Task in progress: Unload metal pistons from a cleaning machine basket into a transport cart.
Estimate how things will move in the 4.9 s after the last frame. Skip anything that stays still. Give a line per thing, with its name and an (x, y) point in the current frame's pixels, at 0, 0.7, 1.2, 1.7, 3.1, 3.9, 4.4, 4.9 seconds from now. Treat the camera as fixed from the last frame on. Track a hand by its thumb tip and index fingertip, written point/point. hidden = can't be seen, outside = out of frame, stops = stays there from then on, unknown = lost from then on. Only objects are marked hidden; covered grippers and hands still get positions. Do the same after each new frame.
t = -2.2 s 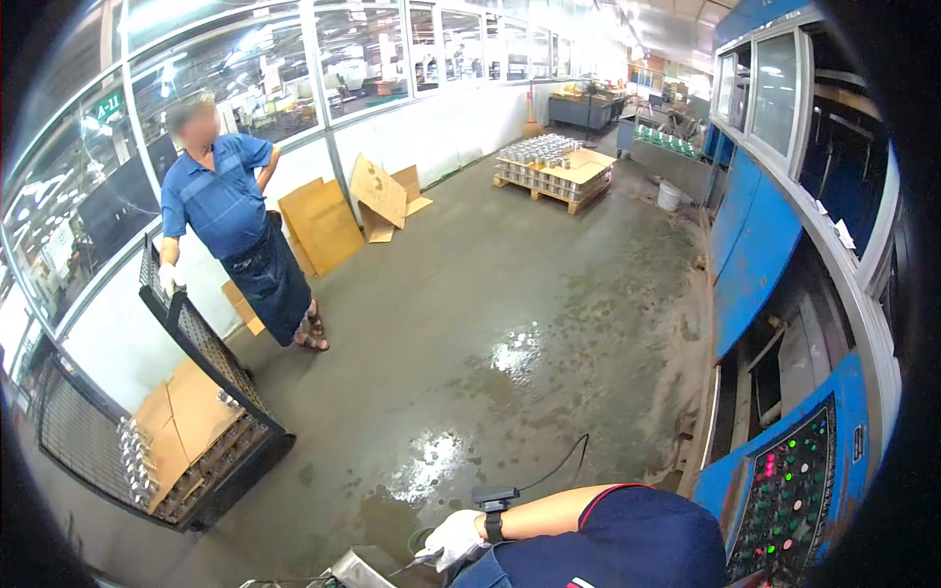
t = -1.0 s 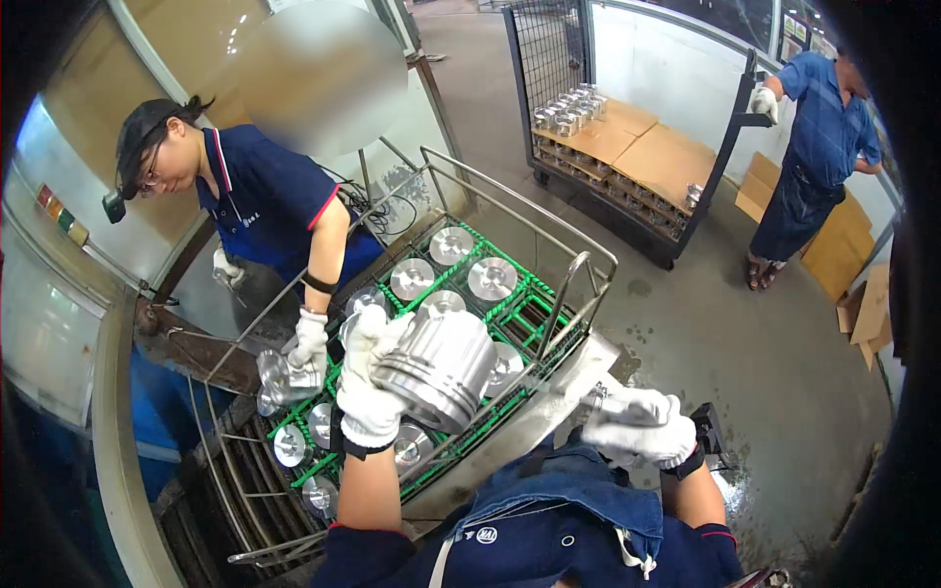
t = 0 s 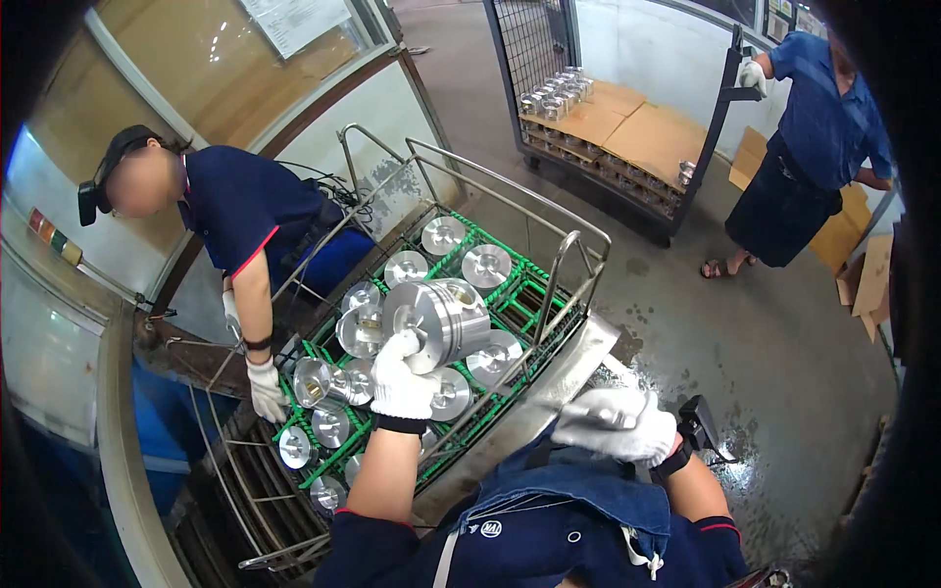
metal air blow gun: (591, 417) (545, 372) (560, 364) (522, 495) outside outside hidden hidden
silver metal piston: (437, 322) (480, 291) (473, 295) (473, 295) hidden hidden hidden hidden
left hand: (408, 341)/(410, 314) (469, 288)/(459, 284) (432, 303)/(431, 294) (453, 564)/(449, 552) outside outside outside outside
right hand: (566, 428)/(572, 409) (531, 379)/(551, 371) (547, 385)/(567, 376) (521, 518)/(526, 504) outside outside outside outside

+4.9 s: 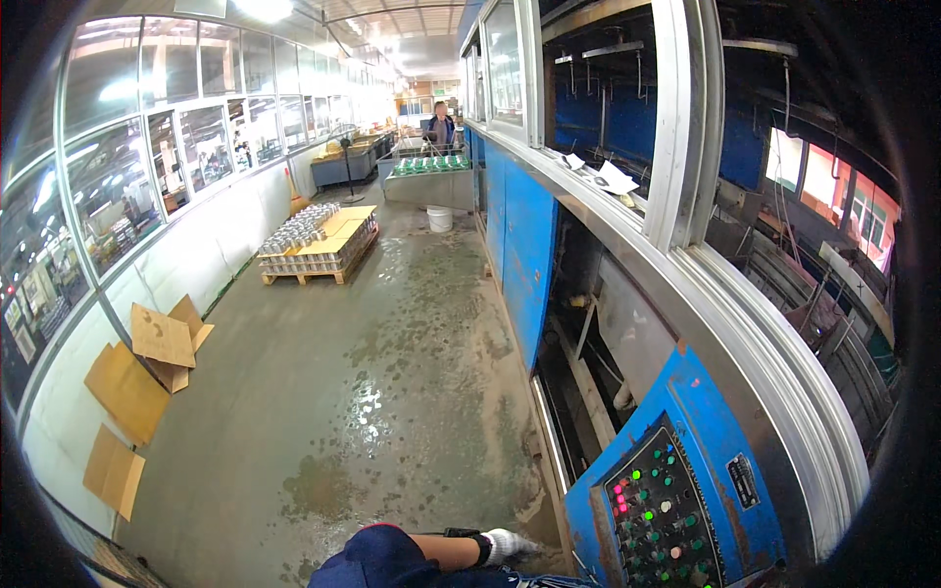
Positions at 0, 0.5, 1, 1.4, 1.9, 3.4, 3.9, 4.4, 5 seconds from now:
left hand: (536, 550)/(534, 555) (535, 549)/(528, 556) (538, 550)/(533, 556) (537, 548)/(529, 555) (536, 548)/(526, 556) (538, 550)/(535, 555) (543, 551)/(539, 555) (547, 567)/(551, 564) outside

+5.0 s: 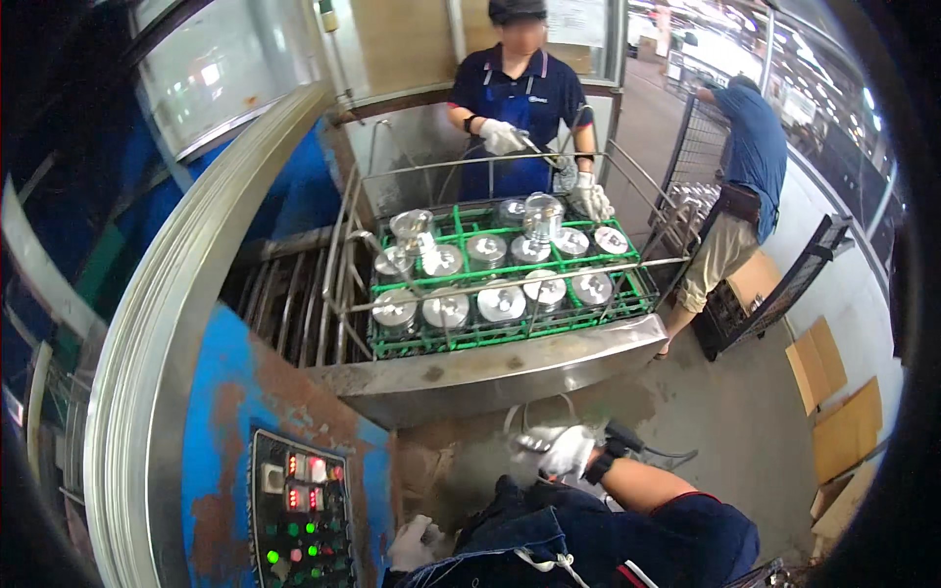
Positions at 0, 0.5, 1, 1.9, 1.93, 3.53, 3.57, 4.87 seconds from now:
metal air blow gun: (532, 442) (634, 337) (652, 338) (640, 391) (645, 379) (643, 326) (640, 325) (641, 355)
silver metal piston: (593, 287) (593, 287) (593, 287) (579, 297) (579, 293) (579, 224) (583, 223) (615, 275)
left hand: (422, 522)/(424, 523) (492, 412)/(490, 414) (564, 259)/(552, 255) (571, 293)/(570, 285) (574, 293)/(573, 283) (556, 229)/(563, 230) (559, 222)/(567, 224) (538, 306)/(534, 277)
right hand: (530, 453)/(518, 444) (622, 350)/(625, 342) (637, 349)/(637, 343) (628, 387)/(628, 392) (637, 379)/(635, 380) (626, 322)/(624, 329) (623, 322)/(622, 326) (631, 349)/(635, 343)

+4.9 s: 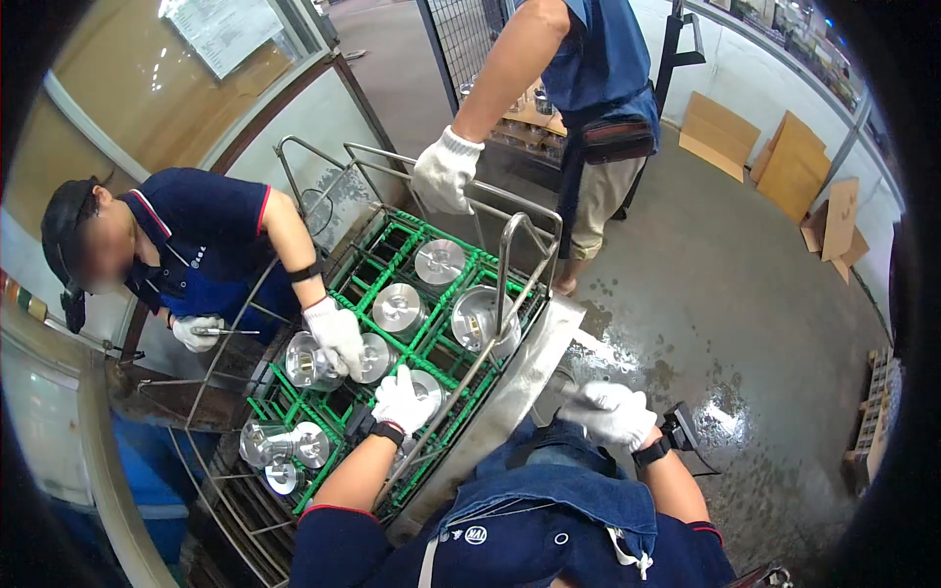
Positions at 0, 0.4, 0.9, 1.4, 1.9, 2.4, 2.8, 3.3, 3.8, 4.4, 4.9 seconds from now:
metal air blow gun: (585, 398) (580, 382) (572, 411) (576, 422) (587, 428) (543, 422) (542, 408) (539, 400) (537, 388) (521, 444) (512, 452)
silver metal piston: (419, 394) (419, 397) (419, 401) (426, 401) (409, 398) (357, 398) (360, 409) (394, 364) (387, 367) stops
silver metal piston: (397, 452) (397, 452) (397, 452) (397, 452) (397, 452) (397, 452) (397, 452) (397, 452) (397, 452) (392, 449) (323, 390)
left hand: (434, 399)/(403, 368) (438, 398)/(401, 367) (429, 401)/(407, 368) (429, 400)/(406, 380) (399, 390)/(385, 372) (358, 387)/(350, 361) (349, 372)/(357, 361) (399, 349)/(389, 328) (379, 401)/(370, 397) (390, 441)/(379, 418) (320, 412)/(317, 405)
right hand: (570, 407)/(568, 383) (563, 409)/(574, 404) (558, 432)/(563, 418) (564, 440)/(564, 429) (570, 450)/(566, 439) (523, 440)/(513, 413) (521, 427)/(512, 402) (517, 418)/(513, 399) (514, 407)/(518, 396) (506, 461)/(498, 444) (497, 470)/(490, 451)

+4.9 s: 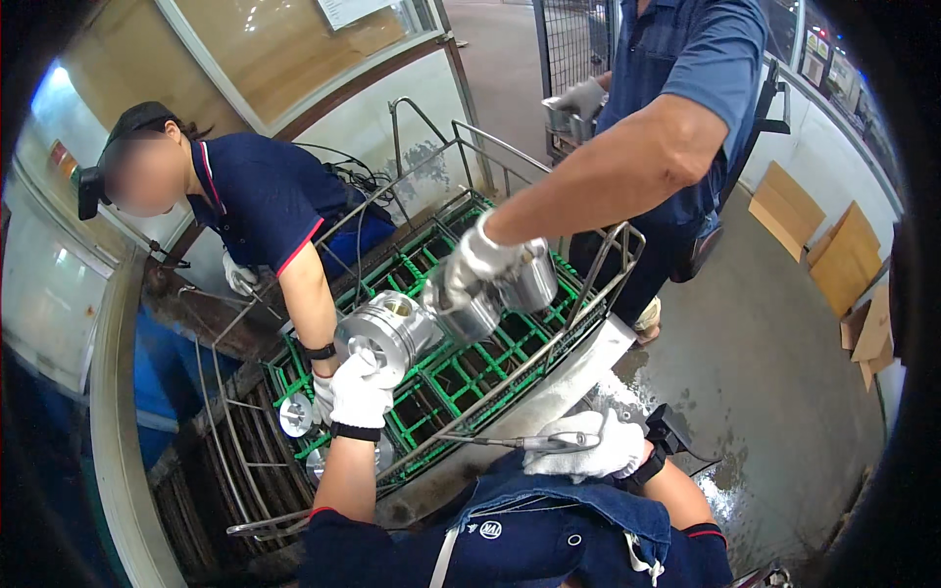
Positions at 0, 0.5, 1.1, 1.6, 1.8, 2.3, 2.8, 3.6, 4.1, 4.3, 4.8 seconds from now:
metal air blow gun: (556, 441) (597, 431) (620, 389) (612, 368) (607, 392) (600, 424) (596, 415) (588, 402) (586, 406) (592, 409) (569, 416)
silver metal piston: (387, 334) (464, 338) (526, 286) stops
silver metal piston: (425, 324) (425, 324) (425, 324) (428, 328) (428, 329) (426, 330) (412, 313) (430, 341) (442, 331) (437, 314) (413, 350)
left hand: (368, 359)/(367, 352) (431, 310)/(440, 306) (487, 289)/(487, 284) (430, 332)/(410, 313) (425, 325)/(413, 312) (416, 336)/(414, 320) (400, 309)/(392, 289) (417, 357)/(387, 316) (438, 328)/(423, 296) (432, 315)/(436, 295) (428, 410)/(435, 396)
right hand: (539, 454)/(533, 436) (580, 450)/(570, 431) (607, 396)/(609, 369) (591, 384)/(593, 369) (592, 408)/(594, 388) (581, 438)/(590, 420) (580, 434)/(576, 417) (567, 421)/(551, 395) (577, 404)/(565, 393) (576, 424)/(571, 411) (551, 431)/(548, 420)

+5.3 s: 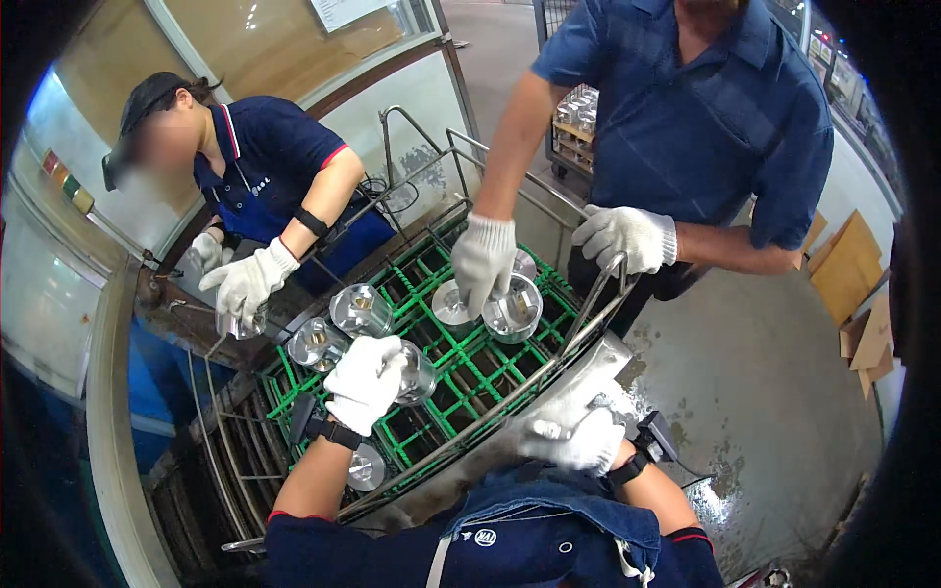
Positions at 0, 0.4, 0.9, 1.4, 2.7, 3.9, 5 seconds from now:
metal air blow gun: (550, 429) (562, 428) (566, 432) (561, 455) (546, 460) (545, 424) (558, 372)
silver metal piston: (365, 467) (365, 467) (371, 470) (365, 462) (346, 395) (409, 362) (452, 275)
left hand: (402, 363)/(403, 352) (435, 386)/(430, 372) (409, 444)/(394, 440) (357, 442)/(363, 448) (324, 421)/(323, 398) (384, 355)/(389, 345) (452, 263)/(454, 248)
right hand: (528, 452)/(531, 445) (540, 449)/(545, 443) (539, 455)/(542, 443) (541, 476)/(536, 453) (526, 482)/(510, 462) (522, 445)/(525, 427) (564, 358)/(544, 355)

